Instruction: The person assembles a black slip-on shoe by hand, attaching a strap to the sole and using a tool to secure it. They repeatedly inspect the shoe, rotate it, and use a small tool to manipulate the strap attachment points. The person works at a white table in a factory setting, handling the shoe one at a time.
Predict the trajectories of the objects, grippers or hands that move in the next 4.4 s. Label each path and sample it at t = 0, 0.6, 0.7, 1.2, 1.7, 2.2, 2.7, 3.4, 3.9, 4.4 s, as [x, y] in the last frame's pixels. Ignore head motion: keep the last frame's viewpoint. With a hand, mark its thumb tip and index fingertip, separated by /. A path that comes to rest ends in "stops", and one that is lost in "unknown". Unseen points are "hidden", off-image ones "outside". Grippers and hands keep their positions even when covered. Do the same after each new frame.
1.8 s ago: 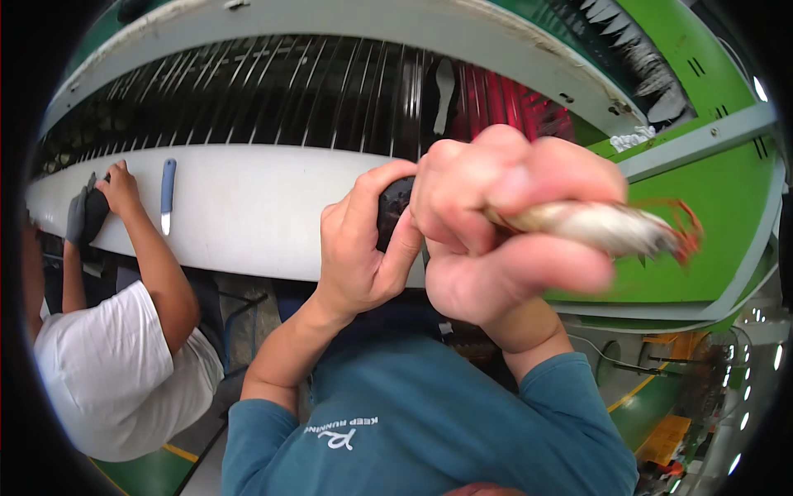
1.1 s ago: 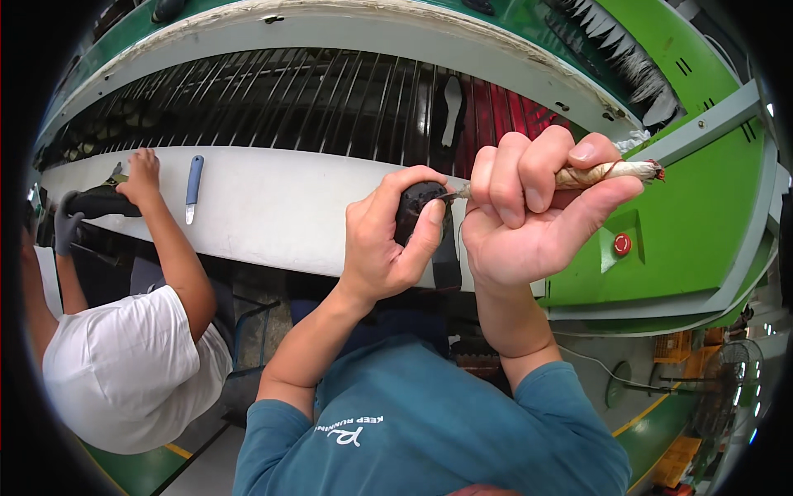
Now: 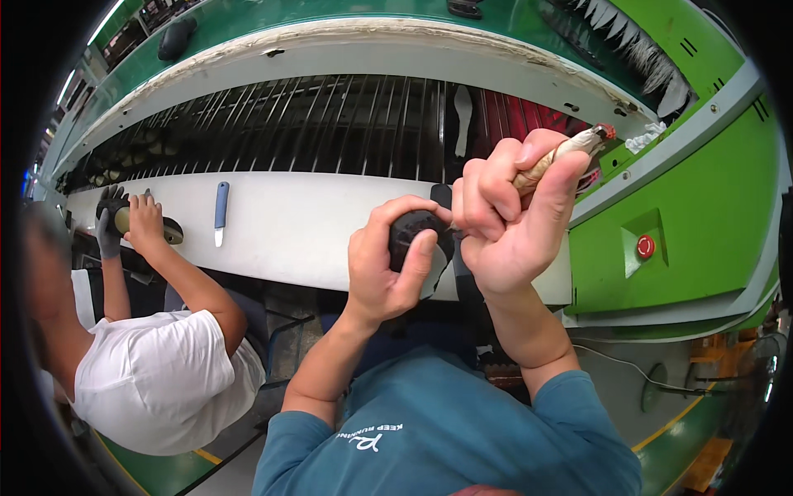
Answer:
black slip-on shoe: [419, 244] [420, 254] [424, 259] [430, 261] [419, 251] [416, 250] [414, 246] stops
awl with tape-wrapped handle: [535, 174] [540, 236] [541, 241] [547, 251] stops
flat black shoe sole: [456, 246] [456, 246] [456, 246] [476, 245] [530, 288] [467, 294] [456, 283] stops
left hand: [434, 234]/[426, 204] [422, 232]/[428, 211] [425, 239]/[430, 219] [418, 241]/[421, 216] [409, 233]/[416, 186] [429, 254]/[431, 200] [423, 249]/[427, 198] [423, 248]/[430, 199] [411, 241]/[430, 198] [412, 242]/[433, 199]
right hand: [597, 170]/[523, 157] [539, 243]/[544, 229] [533, 239]/[542, 224] [441, 231]/[465, 208] [482, 263]/[482, 247] [441, 262]/[438, 271] [438, 260]/[435, 269] [438, 261]/[435, 269] [437, 259]/[438, 269] [438, 255]/[439, 263]

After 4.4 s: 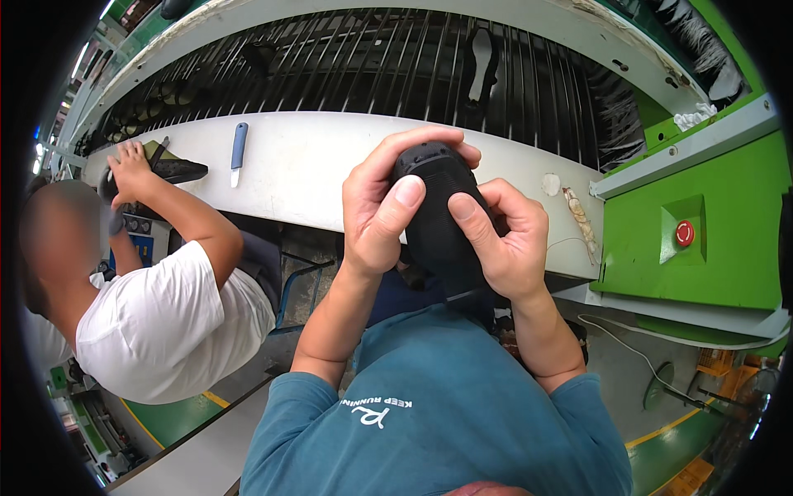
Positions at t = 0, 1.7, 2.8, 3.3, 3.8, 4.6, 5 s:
black slip-on shoe: [431, 186] [424, 175] [439, 176] [399, 175] [367, 222] [398, 240] [453, 254]
flat black shoe sole: [444, 227] [406, 196] [417, 174] [405, 197] [382, 251] [423, 254] [460, 273]
left hand: [418, 181]/[451, 135] [373, 93]/[448, 95] [438, 99]/[453, 94] [366, 187]/[393, 130] [349, 250]/[350, 200] [411, 245]/[406, 212] [482, 298]/[482, 223]
right hand: [452, 201]/[454, 212] [423, 132]/[452, 137] [445, 116]/[464, 121] [435, 191]/[451, 187] [395, 238]/[415, 232] [428, 248]/[456, 222] [463, 299]/[434, 202]

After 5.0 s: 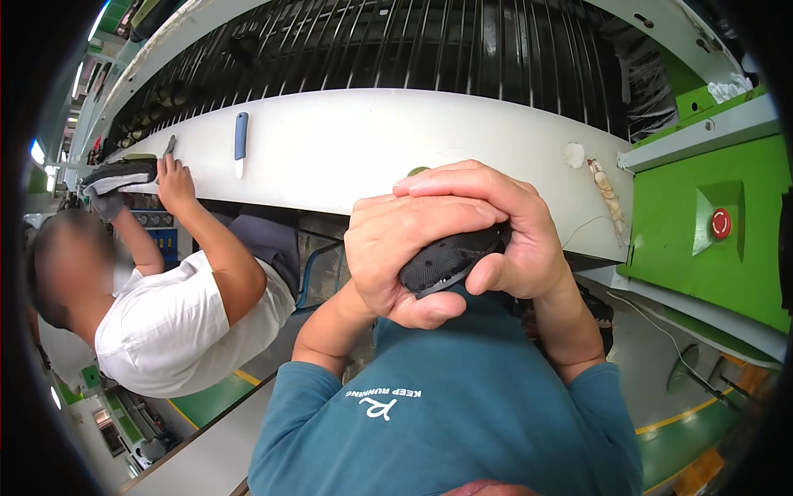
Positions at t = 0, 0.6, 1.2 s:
black slip-on shoe: [444, 254] [441, 236] [432, 252]
flat black shoe sole: [451, 278] [451, 255] [460, 282]
left hand: [475, 309]/[480, 214] [465, 286]/[477, 199] [450, 278]/[470, 207]
right hand: [454, 308]/[422, 191] [423, 282]/[432, 175] [436, 280]/[423, 187]

